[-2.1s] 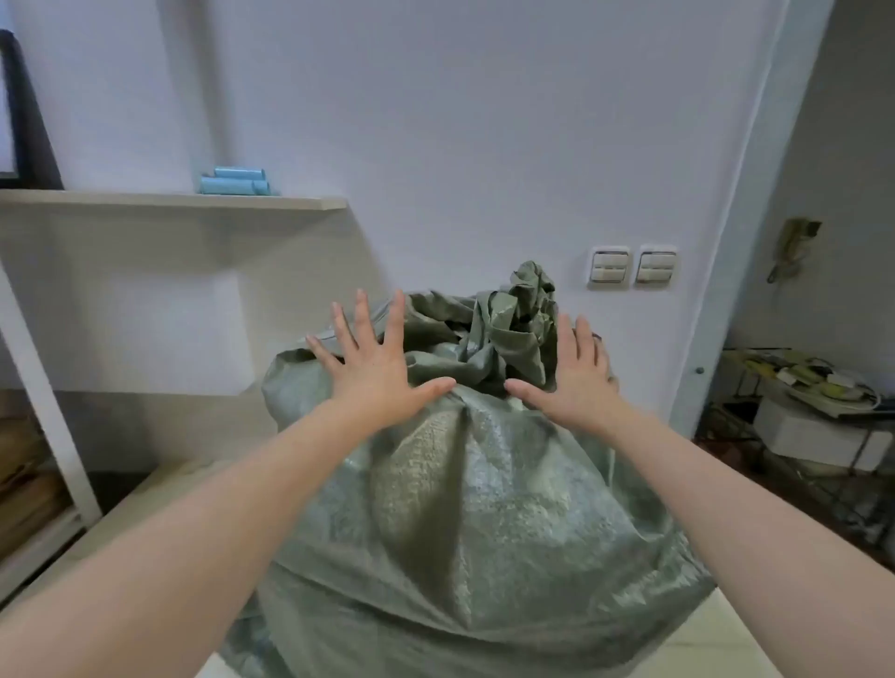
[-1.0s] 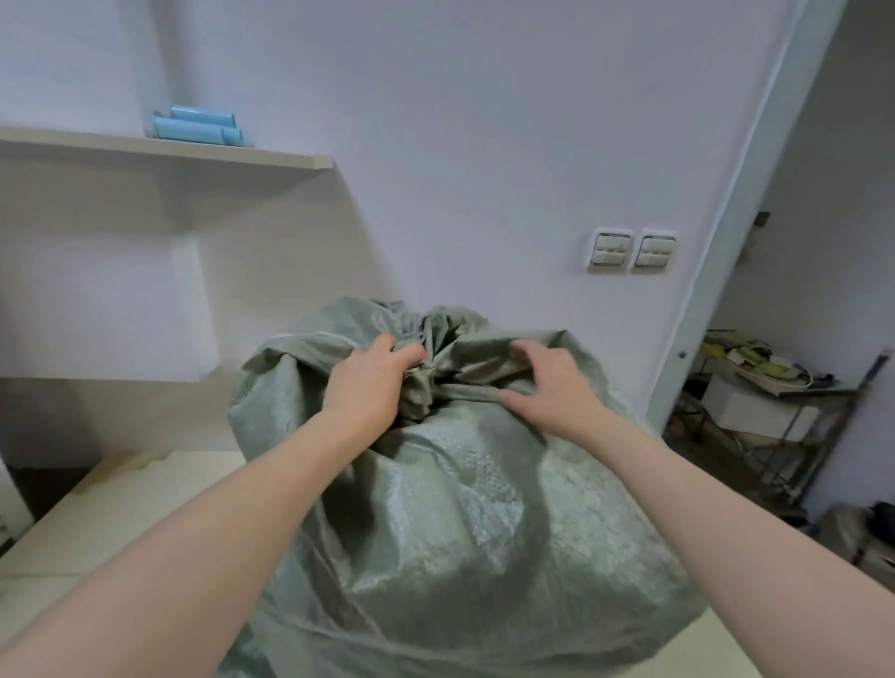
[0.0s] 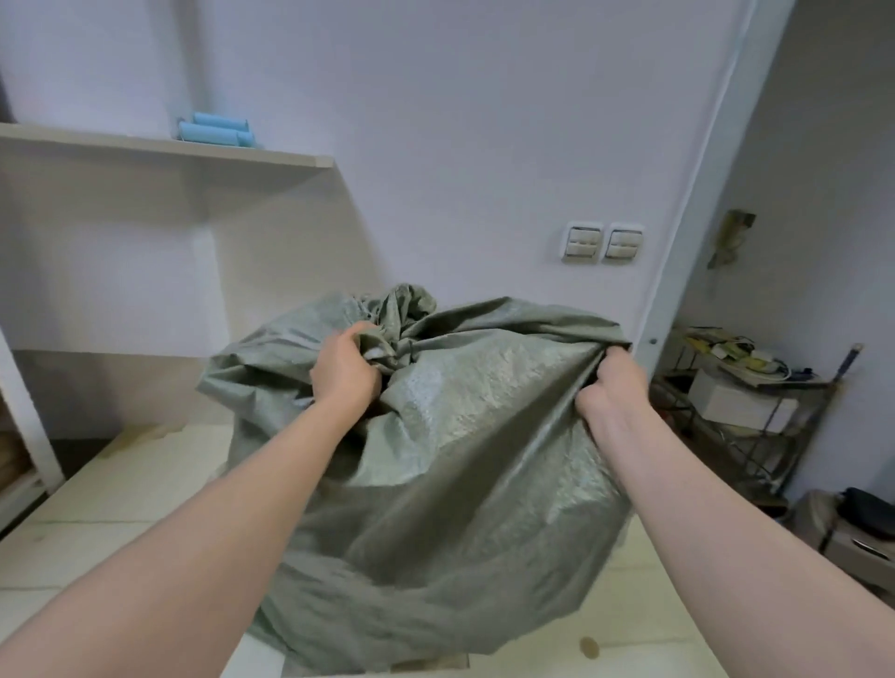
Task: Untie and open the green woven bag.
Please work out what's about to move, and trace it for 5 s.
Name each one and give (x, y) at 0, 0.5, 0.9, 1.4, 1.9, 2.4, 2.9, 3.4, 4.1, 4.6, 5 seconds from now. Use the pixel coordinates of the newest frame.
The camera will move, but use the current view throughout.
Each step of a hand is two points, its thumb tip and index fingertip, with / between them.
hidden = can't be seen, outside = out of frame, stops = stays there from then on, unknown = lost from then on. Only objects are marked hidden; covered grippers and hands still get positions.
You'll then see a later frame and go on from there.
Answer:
green woven bag: (427, 475) (587, 392) (493, 408) (403, 430) (403, 437) (409, 438) (411, 439) (499, 343) (450, 420) (423, 440) (390, 470)
left hand: (358, 358)/(380, 325) (474, 266)/(480, 266) (408, 238)/(448, 284) (301, 360)/(282, 356) (287, 391)/(276, 395) (272, 406)/(252, 406) (309, 397)/(297, 406) (398, 401)/(399, 408) (252, 378)/(294, 393) (253, 339)/(227, 355) (315, 318)/(252, 317)
right hand: (597, 340)/(589, 338) (651, 186)/(653, 182) (511, 238)/(496, 242) (333, 294)/(338, 317) (452, 309)/(507, 267) (494, 274)/(517, 281) (490, 240)/(476, 264) (383, 196)/(388, 236) (282, 356)/(283, 377) (238, 419)/(241, 437) (422, 334)/(459, 315)

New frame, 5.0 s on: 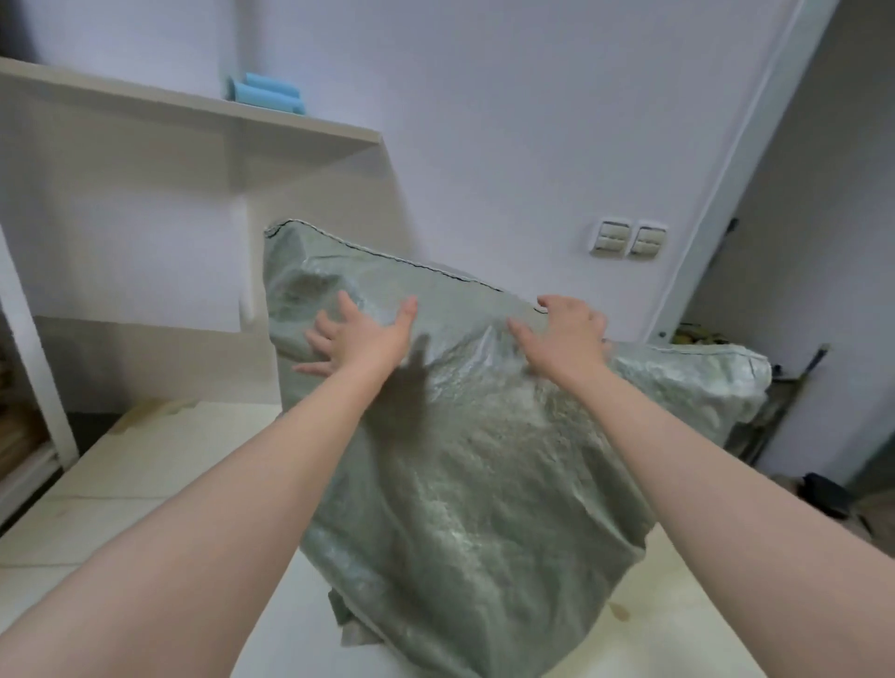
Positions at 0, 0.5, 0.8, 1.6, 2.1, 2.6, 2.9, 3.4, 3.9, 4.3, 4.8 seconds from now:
green woven bag: (482, 447) (472, 440) (458, 449) (458, 452) (460, 457) (464, 428) (457, 429) (466, 417) (461, 346) (463, 404) (461, 421)
left hand: (409, 298)/(335, 294) (374, 341)/(335, 302) (335, 387)/(276, 401) (321, 349)/(276, 333) (429, 324)/(399, 288) (408, 321)/(378, 291) (400, 328)/(384, 330) (396, 271)/(397, 283) (397, 153)/(403, 166) (396, 251)/(392, 264) (418, 275)/(359, 217)
right hand: (513, 318)/(540, 302) (581, 333)/(609, 368) (522, 341)/(537, 355) (562, 313)/(553, 333) (584, 338)/(611, 339) (486, 330)/(529, 306) (493, 327)/(522, 322) (529, 286)/(530, 296) (556, 174)/(558, 176) (496, 258)/(513, 256) (445, 330)/(467, 332)

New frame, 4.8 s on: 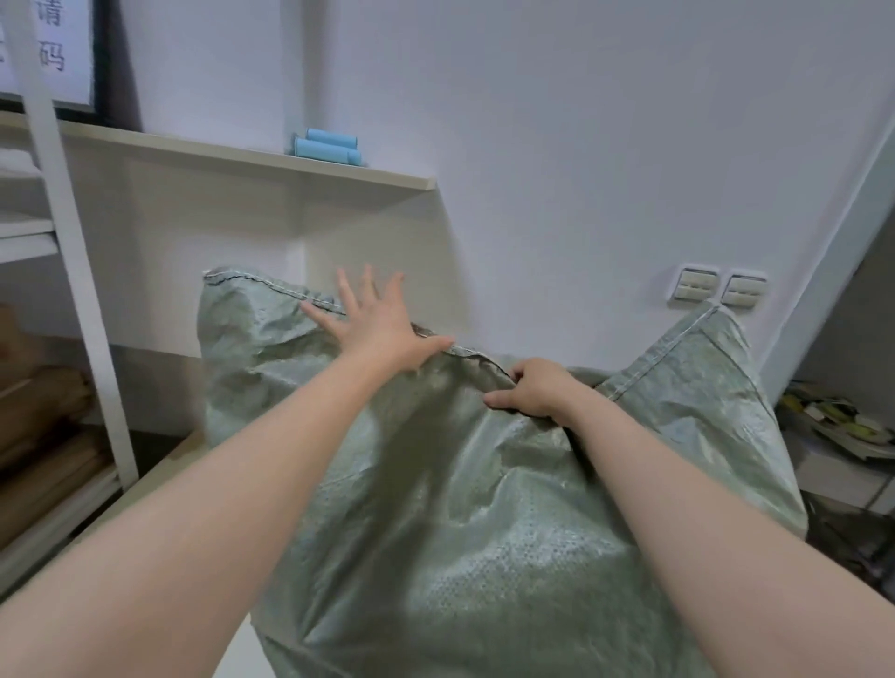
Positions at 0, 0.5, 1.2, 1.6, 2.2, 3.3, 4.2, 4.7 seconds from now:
green woven bag: (489, 510) (479, 519) (473, 460) (472, 458) (457, 487) (496, 451) (494, 471) (479, 489)
left hand: (451, 335)/(393, 270) (393, 360)/(357, 368) (400, 247)/(418, 257) (407, 288)/(421, 303) (574, 328)/(505, 286) (537, 291)/(518, 290) (467, 299)/(454, 283) (484, 317)/(433, 275)
right hand: (479, 398)/(506, 399) (499, 416)/(546, 413) (574, 265)/(561, 268) (525, 271)/(509, 273) (586, 300)/(579, 281) (679, 332)/(673, 313) (552, 284)/(600, 238) (568, 335)/(573, 329)

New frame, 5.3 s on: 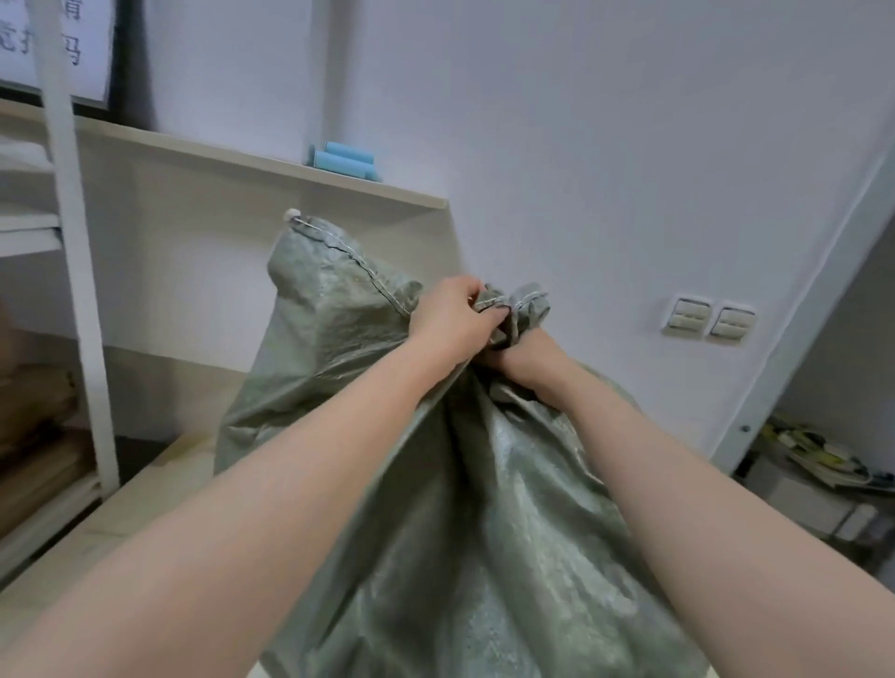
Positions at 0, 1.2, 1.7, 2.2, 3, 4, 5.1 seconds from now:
green woven bag: (461, 489) (502, 406) (493, 454) (485, 488) (475, 415) (484, 507) (508, 512)
left hand: (502, 305)/(480, 317) (485, 223)/(482, 232) (467, 261)/(457, 262) (532, 339)/(481, 246) (511, 247)/(526, 221) (598, 404)/(507, 322) (498, 371)/(491, 380)
right hand: (454, 354)/(479, 342) (598, 271)/(597, 267) (529, 348)/(547, 346) (523, 347)/(530, 358) (584, 230)/(580, 239) (626, 438)/(679, 422) (642, 406)/(625, 416)

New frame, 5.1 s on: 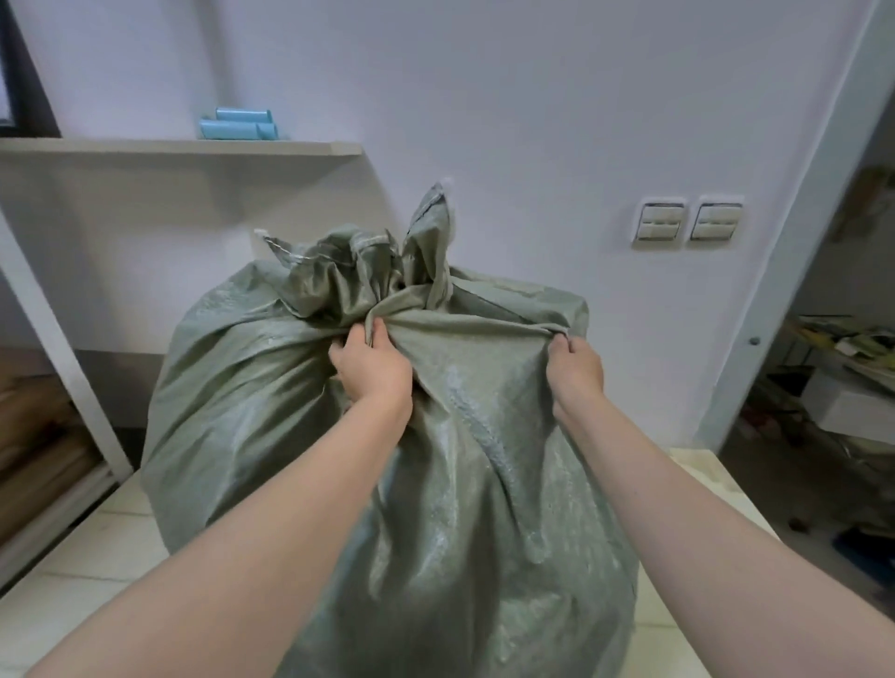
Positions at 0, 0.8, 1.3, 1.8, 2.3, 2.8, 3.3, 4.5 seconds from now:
green woven bag: (406, 461) (407, 442) (392, 452) (362, 462) (342, 454) (318, 378) (391, 408) (350, 386)
left hand: (370, 317)/(378, 328) (384, 288)/(396, 301) (396, 281)/(390, 302) (300, 291)/(300, 284) (237, 305)/(242, 306) (199, 150)/(216, 148) (298, 193)/(313, 206) (264, 227)/(273, 232)
right hand: (561, 333)/(547, 346) (534, 318)/(520, 338) (390, 346)/(446, 254) (355, 327)/(381, 315) (330, 345)/(378, 360) (348, 183)/(358, 172) (445, 268)/(463, 265) (356, 233)/(382, 219)

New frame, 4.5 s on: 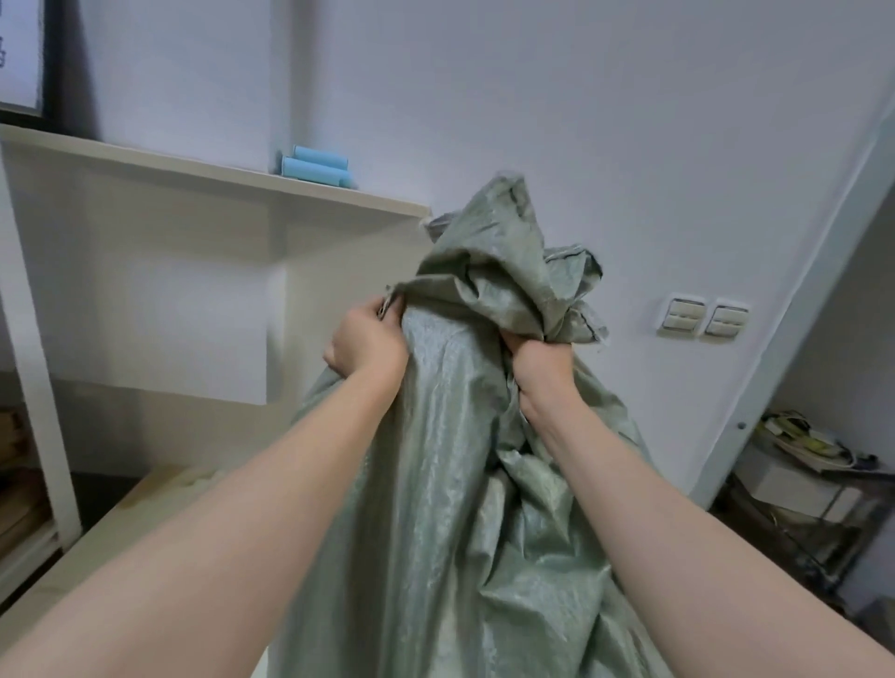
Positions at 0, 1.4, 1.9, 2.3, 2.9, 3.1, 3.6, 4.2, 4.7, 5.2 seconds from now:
green woven bag: (468, 468) (470, 502) (461, 505) (492, 454) (462, 482) (470, 494) (465, 549) (476, 500) (461, 480) (442, 514)
left hand: (390, 291)/(386, 293) (423, 341)/(406, 353) (429, 359)/(413, 364) (447, 306)/(456, 263) (452, 350)/(461, 321) (447, 349)/(433, 324) (450, 439)/(357, 347) (415, 298)/(413, 297) (421, 336)/(411, 300) (385, 342)/(335, 311)
right hand: (496, 313)/(513, 300) (492, 347)/(506, 371) (486, 400)/(480, 387) (528, 313)/(526, 311) (499, 360)/(509, 351) (482, 380)/(501, 372) (513, 470)/(589, 441) (515, 369)/(510, 377) (508, 374)/(517, 390) (450, 367)/(545, 362)

